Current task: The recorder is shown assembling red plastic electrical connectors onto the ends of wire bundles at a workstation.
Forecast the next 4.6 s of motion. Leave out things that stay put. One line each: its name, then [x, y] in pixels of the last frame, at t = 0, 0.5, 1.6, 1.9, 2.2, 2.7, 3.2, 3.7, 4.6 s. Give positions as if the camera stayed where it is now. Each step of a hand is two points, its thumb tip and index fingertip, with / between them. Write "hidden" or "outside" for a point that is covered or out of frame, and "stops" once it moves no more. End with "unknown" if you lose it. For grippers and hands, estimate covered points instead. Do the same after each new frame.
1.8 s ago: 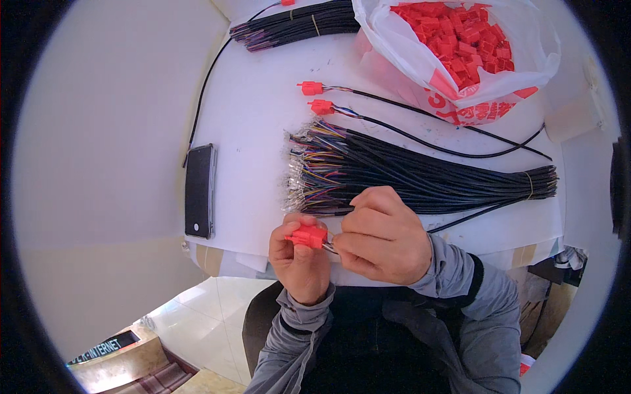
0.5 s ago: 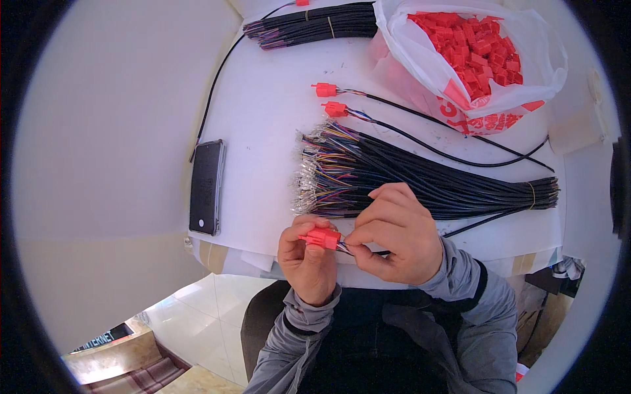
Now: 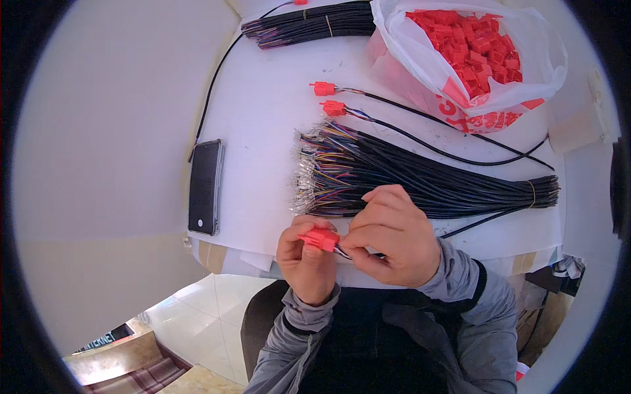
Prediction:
right hand: [356, 247]/[355, 241] [355, 240]/[358, 236] [351, 240]/[341, 225] [352, 237]/[348, 226] [361, 238]/[363, 232] [360, 243]/[359, 237] [361, 241]/[362, 236] [363, 243]/[367, 236] [361, 236]/[363, 226]

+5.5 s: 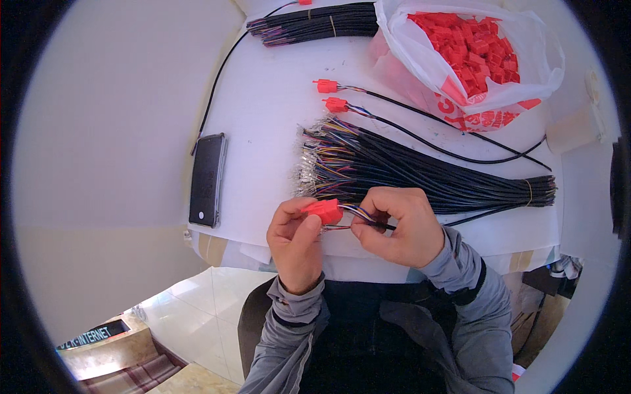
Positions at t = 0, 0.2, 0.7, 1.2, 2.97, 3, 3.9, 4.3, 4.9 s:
black cable with red connector: [429, 145] [429, 145] [429, 145] [429, 145] [425, 130] [428, 131] [436, 143] stops
right hand: [360, 229]/[368, 220] [361, 229]/[369, 220] [359, 231]/[368, 219] [364, 219]/[367, 213] [429, 136]/[426, 129] [432, 136]/[428, 129] [439, 148]/[437, 140] [438, 149]/[436, 141] [417, 140]/[417, 135]

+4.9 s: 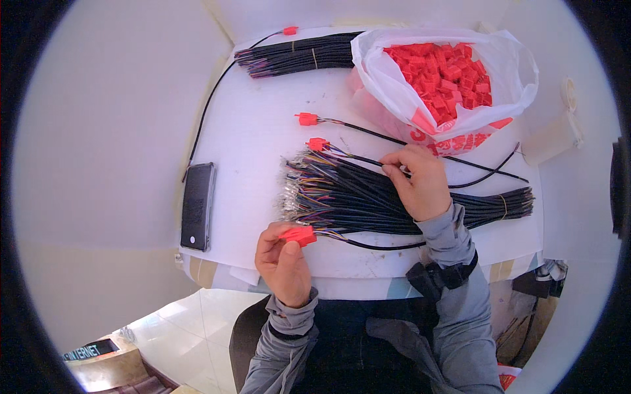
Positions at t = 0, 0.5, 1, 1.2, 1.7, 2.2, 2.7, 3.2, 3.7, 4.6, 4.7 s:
black cable with red connector: [406, 173] [408, 167] [505, 188] stops
black cable with red connector: [401, 143] [401, 143] [401, 143] [391, 147] [405, 157] [439, 164] [450, 170] [449, 170] [449, 172] [438, 179] [437, 179]
right hand: [390, 167]/[390, 163] [392, 162]/[392, 156] [392, 159]/[389, 143] [395, 159]/[392, 149] [397, 155]/[399, 149] [431, 168]/[440, 159] [434, 170]/[446, 165] [434, 171]/[445, 163] [435, 172]/[445, 165] [426, 179]/[442, 171] [426, 179]/[441, 171]

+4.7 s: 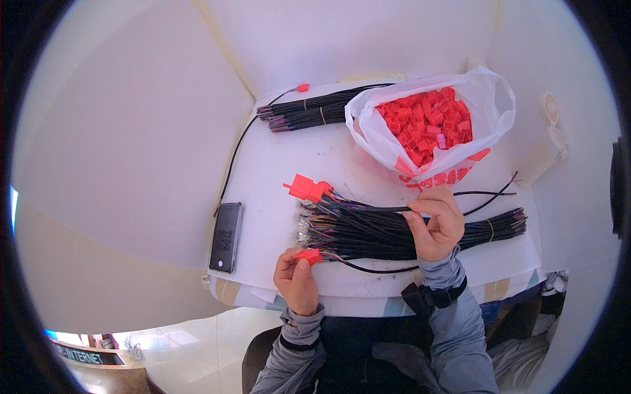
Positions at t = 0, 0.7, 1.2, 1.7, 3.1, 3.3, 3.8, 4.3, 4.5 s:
black cable with red connector: [311, 256] [310, 256] [310, 257] [309, 257] [318, 278] [317, 279] [315, 268] [317, 252] [319, 252]
left hand: [300, 260]/[298, 248] [300, 260]/[298, 249] [300, 261]/[298, 249] [298, 260]/[298, 248] [309, 286]/[306, 269] [310, 287]/[306, 270] [309, 273]/[304, 257] [309, 257]/[307, 243] [309, 257]/[308, 241]
right hand: [406, 211]/[415, 203] [405, 211]/[414, 203] [405, 210]/[413, 204] [404, 203]/[409, 197] [339, 266]/[335, 275] [340, 266]/[336, 271] [347, 275]/[340, 258] [341, 260]/[341, 249] [336, 263]/[341, 252]

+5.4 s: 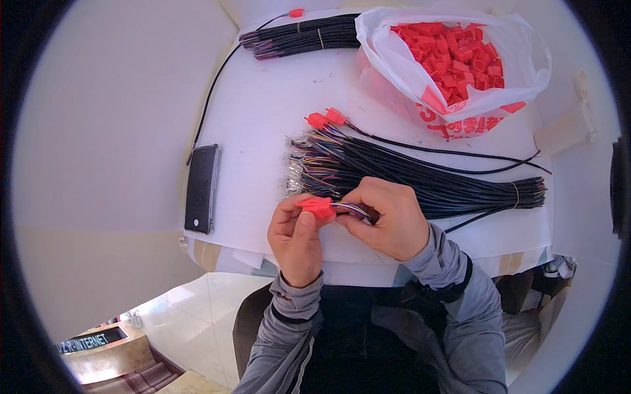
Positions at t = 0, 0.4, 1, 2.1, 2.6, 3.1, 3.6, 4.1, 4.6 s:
left hand: [304, 213]/[304, 193] [306, 214]/[303, 192] [309, 213]/[306, 193] [317, 214]/[309, 195] [315, 218]/[306, 198] [317, 220]/[307, 200] [319, 224]/[308, 208] stops
right hand: [345, 219]/[351, 207] [350, 218]/[355, 207] [353, 206]/[356, 196] [352, 202]/[357, 190] [349, 210]/[354, 199] [352, 213]/[359, 202] [349, 219]/[355, 207] [361, 221]/[359, 211] [357, 220]/[360, 212]

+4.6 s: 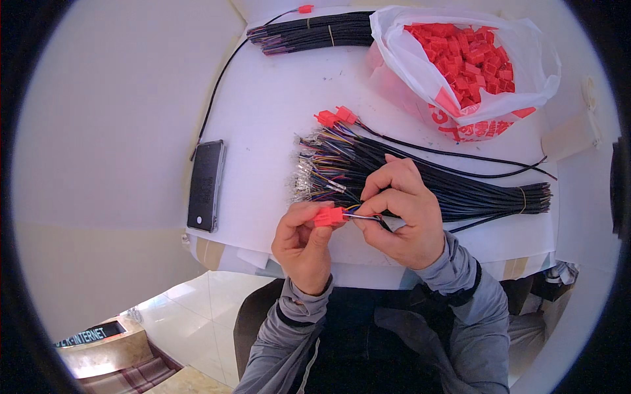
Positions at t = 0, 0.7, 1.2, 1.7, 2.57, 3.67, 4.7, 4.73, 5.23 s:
right hand: [367, 222]/[371, 214] [369, 221]/[373, 213] [361, 224]/[368, 215] [372, 221]/[373, 213] [366, 223]/[368, 214] [366, 222]/[371, 216] [365, 228]/[367, 218] [366, 227]/[368, 218] [371, 210]/[372, 207]

